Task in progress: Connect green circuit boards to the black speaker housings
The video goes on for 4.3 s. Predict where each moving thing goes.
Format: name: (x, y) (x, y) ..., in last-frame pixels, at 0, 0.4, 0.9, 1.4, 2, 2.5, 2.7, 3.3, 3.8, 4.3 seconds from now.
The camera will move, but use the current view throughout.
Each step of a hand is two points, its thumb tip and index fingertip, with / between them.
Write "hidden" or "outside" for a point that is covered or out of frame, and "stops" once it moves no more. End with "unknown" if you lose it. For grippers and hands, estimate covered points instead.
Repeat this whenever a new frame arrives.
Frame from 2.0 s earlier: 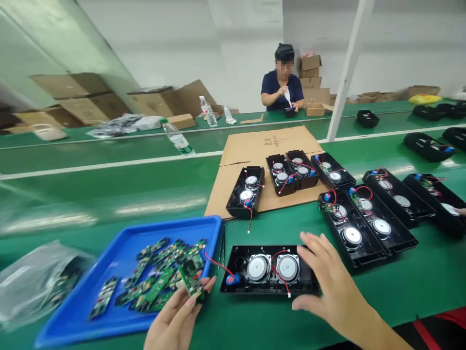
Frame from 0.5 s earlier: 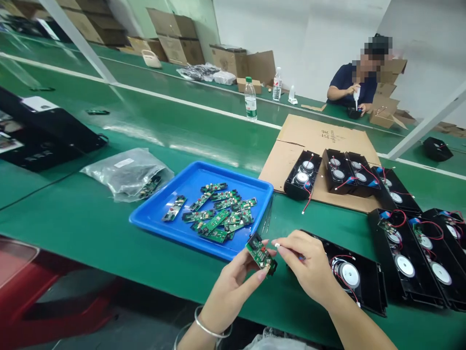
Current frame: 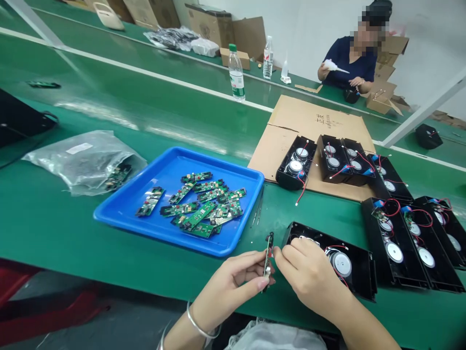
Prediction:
green circuit board: (268, 259) (278, 266) (290, 258) (289, 269) (312, 257) (314, 257) (315, 256) (317, 260) (315, 252) (315, 250)
left hand: (272, 281)/(278, 262) (282, 287)/(288, 284) (298, 277)/(297, 282) (302, 278)/(290, 258) (317, 266)/(315, 253) (319, 263)/(318, 253) (320, 263)/(319, 253) (320, 264)/(328, 262) (320, 259)/(317, 250) (320, 258)/(319, 248)
right hand: (281, 259)/(278, 267) (291, 268)/(289, 279) (301, 262)/(293, 268) (354, 271)/(339, 280) (332, 262)/(323, 269) (328, 260)/(322, 269) (328, 262)/(321, 268) (327, 260)/(319, 258) (344, 251)/(336, 257) (331, 258)/(324, 267)

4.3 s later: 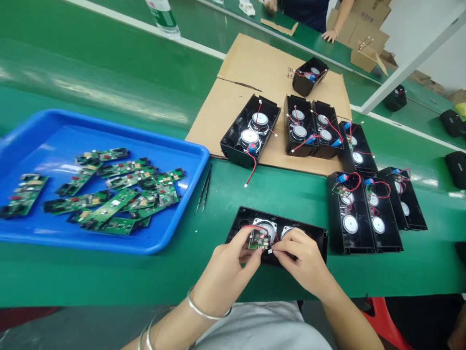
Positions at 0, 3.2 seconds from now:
black speaker housing: (278, 238) (380, 146)
right hand: (275, 247)/(270, 255) (377, 137)/(384, 136)

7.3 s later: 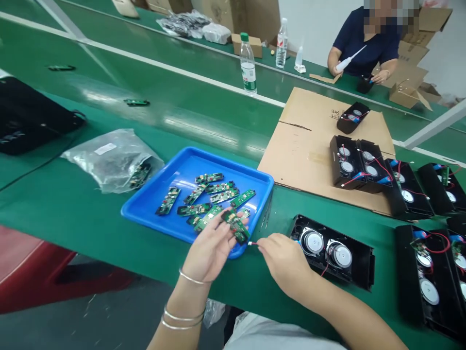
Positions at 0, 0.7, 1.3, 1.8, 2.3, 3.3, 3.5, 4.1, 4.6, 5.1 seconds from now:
green circuit board: (235, 225) (245, 224) (257, 241) (266, 245) (277, 269) (316, 254) (317, 254) (321, 248) (321, 249) (318, 244)
left hand: (235, 219)/(232, 211) (247, 225)/(236, 225) (260, 242)/(249, 237) (263, 251)/(266, 246) (277, 283)/(281, 260) (324, 265)/(317, 245) (324, 265)/(318, 245) (325, 257)/(326, 244) (323, 255)/(332, 247) (325, 251)/(321, 237)
right hand: (261, 246)/(257, 252) (264, 250)/(260, 260) (270, 241)/(266, 253) (275, 246)/(272, 261) (332, 266)/(321, 267) (331, 265)/(328, 272) (332, 264)/(328, 270) (331, 260)/(327, 269) (327, 252)/(323, 245) (334, 247)/(331, 243)

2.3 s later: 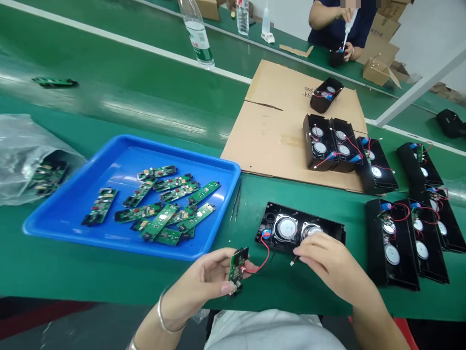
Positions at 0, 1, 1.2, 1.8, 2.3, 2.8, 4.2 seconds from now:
green circuit board: (238, 267) (286, 242) (288, 241) (291, 235) (291, 236) (288, 231) (289, 228)
left hand: (235, 284)/(245, 255) (293, 252)/(288, 232) (294, 252)/(290, 232) (296, 244)/(298, 230) (292, 243)/(303, 233) (295, 238)/(292, 224) (290, 233)/(294, 223)
right hand: (300, 253)/(289, 256) (302, 251)/(299, 257) (303, 249)/(299, 256) (302, 245)/(299, 255) (299, 238)/(295, 231) (306, 232)/(303, 227) (301, 241)/(296, 245)

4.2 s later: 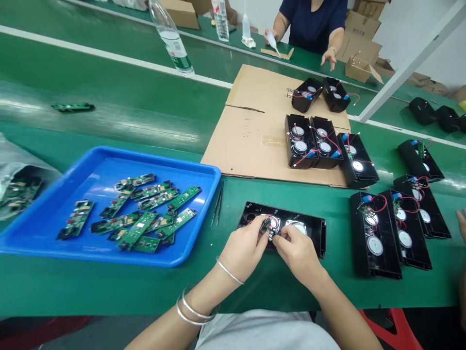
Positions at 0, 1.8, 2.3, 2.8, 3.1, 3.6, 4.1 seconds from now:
black speaker housing: (282, 229) (406, 144) (396, 164) (395, 152) stops
black speaker housing: (300, 141) (305, 153) (282, 228) (290, 238) (294, 243) stops
green circuit board: (183, 198) (183, 198) (183, 198) (183, 198) (184, 194) (189, 226) (221, 231)
left hand: (266, 231)/(272, 222) (307, 151)/(303, 149) (270, 220)/(281, 214) (195, 174)/(197, 171) (190, 190)/(188, 189) (196, 234)/(200, 217) (224, 235)/(228, 215)
right hand: (277, 239)/(274, 243) (389, 149)/(409, 147) (399, 128)/(397, 143) unknown

